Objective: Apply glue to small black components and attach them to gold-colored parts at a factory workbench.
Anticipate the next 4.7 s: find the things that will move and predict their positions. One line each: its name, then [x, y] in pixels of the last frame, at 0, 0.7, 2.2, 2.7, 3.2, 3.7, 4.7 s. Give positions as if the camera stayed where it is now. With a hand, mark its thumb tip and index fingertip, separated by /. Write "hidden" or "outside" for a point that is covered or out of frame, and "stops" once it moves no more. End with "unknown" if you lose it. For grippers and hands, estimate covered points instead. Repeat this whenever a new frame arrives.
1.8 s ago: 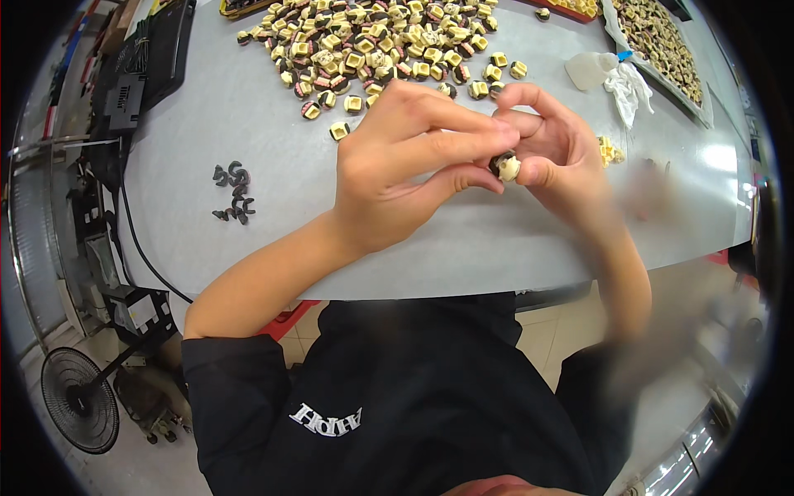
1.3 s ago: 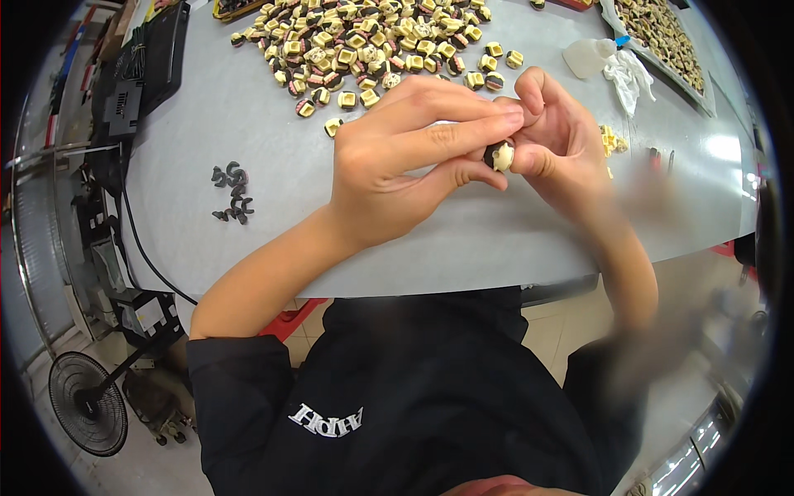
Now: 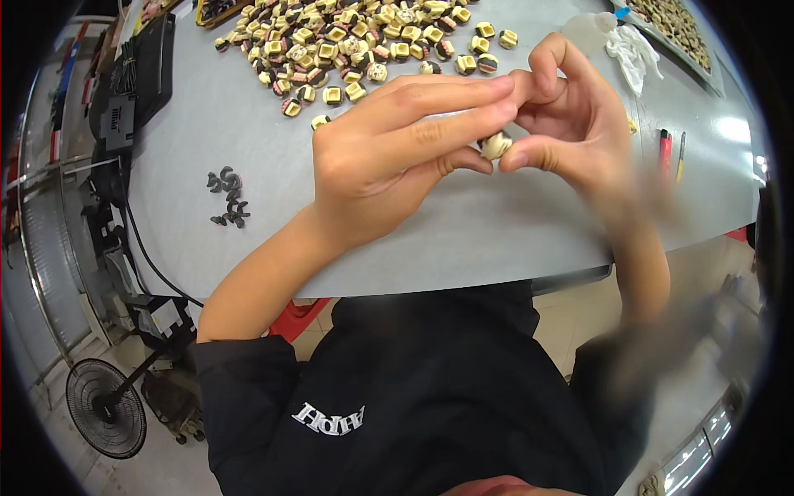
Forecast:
translucent glue bottle with blue nozzle: [587, 30] [587, 30] [587, 30] [603, 30] [663, 41] hidden hidden
small black curved component: hidden hidden hidden [226, 166] [200, 143] [465, 115] [521, 149]
left hand: [483, 156]/[499, 109] [477, 167]/[482, 115] [220, 36]/[211, 21] [217, 175]/[217, 164] [200, 146]/[201, 141] [459, 117]/[471, 108] [520, 164]/[525, 141]
right hand: [506, 161]/[539, 83] [508, 139]/[519, 90] [581, 30]/[601, 16] [589, 20]/[582, 2] [615, 12]/outside [623, 20]/outside [638, 16]/outside

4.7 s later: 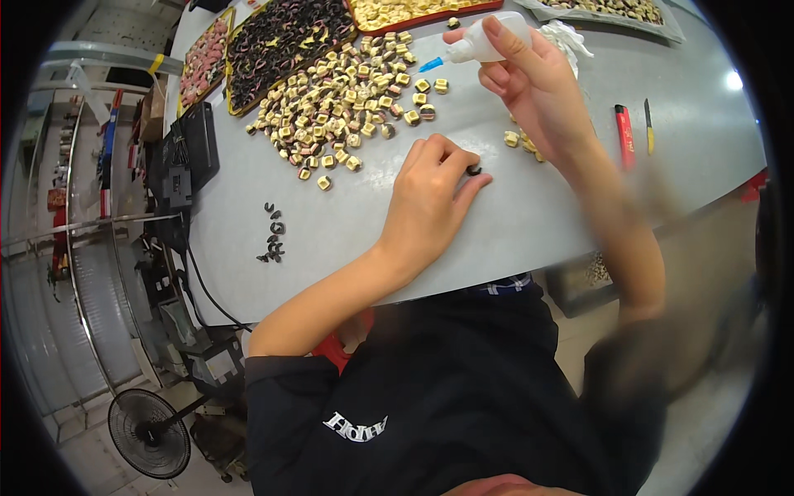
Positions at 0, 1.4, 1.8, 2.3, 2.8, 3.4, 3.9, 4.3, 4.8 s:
translucent glue bottle with blue nozzle: [494, 40] [454, 93] [454, 102] [455, 102] [455, 99] [468, 85] [489, 35] [490, 54] [490, 54]
small black curved component: [474, 170] [425, 188] [430, 192] [430, 194] [431, 193] [426, 186] [413, 172] [408, 165] [407, 164]
small cream-gold part: hidden hidden hidden hidden hidden hidden [516, 113] [516, 113] [479, 101]
left hand: [478, 182]/[474, 162] [422, 193]/[405, 163] [427, 196]/[405, 167] [428, 196]/[405, 170] [435, 204]/[408, 171] [427, 195]/[400, 169] [415, 182]/[393, 159] [411, 176]/[389, 153] [416, 177]/[391, 153]
right hand: [498, 19]/[470, 25] [451, 62]/[460, 76] [449, 80]/[459, 90] [445, 80]/[460, 90] [445, 78]/[461, 85] [461, 69]/[472, 75] [500, 20]/[520, 4] [503, 78]/[539, 59] [491, 109]/[498, 97]

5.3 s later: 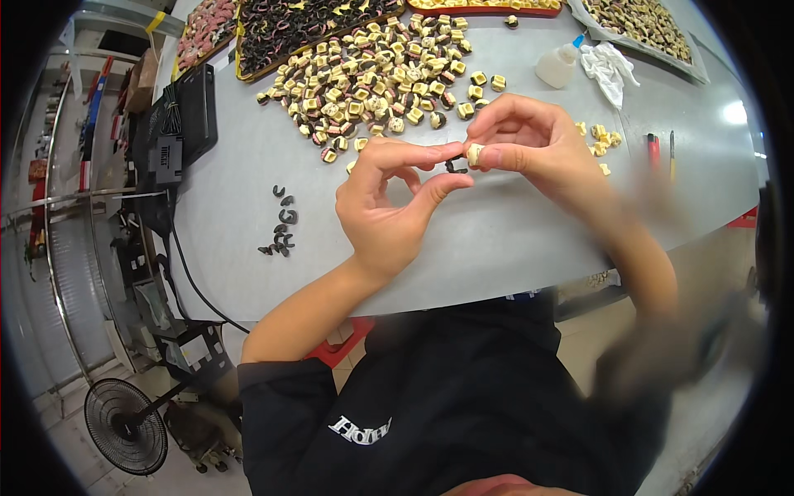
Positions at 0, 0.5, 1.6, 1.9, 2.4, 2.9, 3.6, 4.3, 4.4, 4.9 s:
translucent glue bottle with blue nozzle: [557, 66] [557, 66] [557, 66] [557, 66] [557, 66] [544, 65] [568, 46] [535, 101] [534, 104] [536, 109]
small black curved component: [454, 166] [466, 177] [475, 193] [471, 176] hidden hidden hidden hidden hidden hidden
small cream-gold part: [475, 155] [479, 172] [484, 190] [479, 175] hidden hidden hidden hidden hidden hidden
small black curved component: [278, 191] [278, 191] [278, 191] [278, 191] [281, 192] [283, 192] [424, 145] [475, 187] stops
left hand: [465, 179]/[434, 154] [471, 190]/[448, 163] [475, 195]/[484, 169] [470, 177]/[480, 154] [341, 102]/[326, 79] [284, 193]/[275, 183] [412, 154]/[406, 129] [469, 197]/[439, 153] stops
right hand: [485, 158]/[473, 134] [486, 170]/[469, 137] [491, 190]/[502, 137] [485, 175]/[495, 132] [561, 63]/[587, 43] [540, 67]/[545, 47] [584, 43]/[549, 25] [541, 82]/[519, 88] stops

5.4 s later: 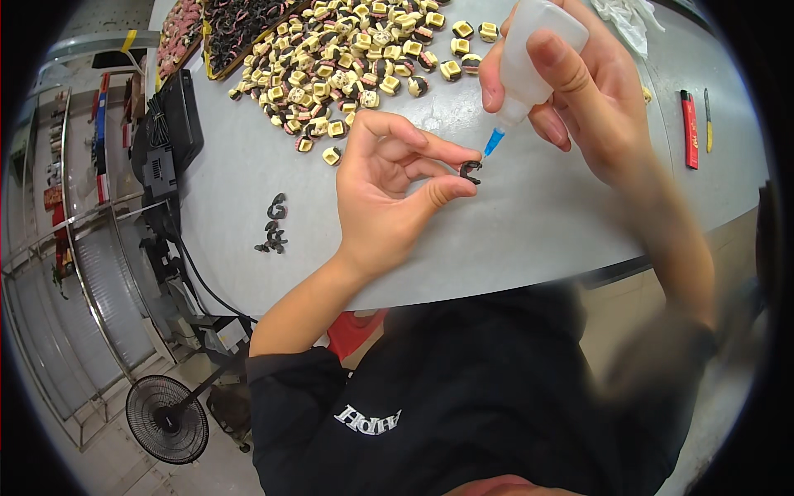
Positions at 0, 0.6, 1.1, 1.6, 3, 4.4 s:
translucent glue bottle with blue nozzle: [536, 57] [536, 57] [548, 18] outside stops
small black curved component: [469, 171] [474, 174] [459, 161] [452, 155] [428, 161] [445, 170]
small cream-gold part: hidden hidden [599, 84] [599, 84] [444, 155] [454, 168]
left hand: [467, 181]/[415, 139] [473, 181]/[419, 142] [456, 172]/[409, 133] [452, 165]/[406, 131] [440, 174]/[373, 163] [453, 167]/[457, 133]
right hand: [539, 16]/[517, 25] [521, 6]/[523, 19] outside outside [461, 147]/[456, 112] [464, 157]/[485, 114]

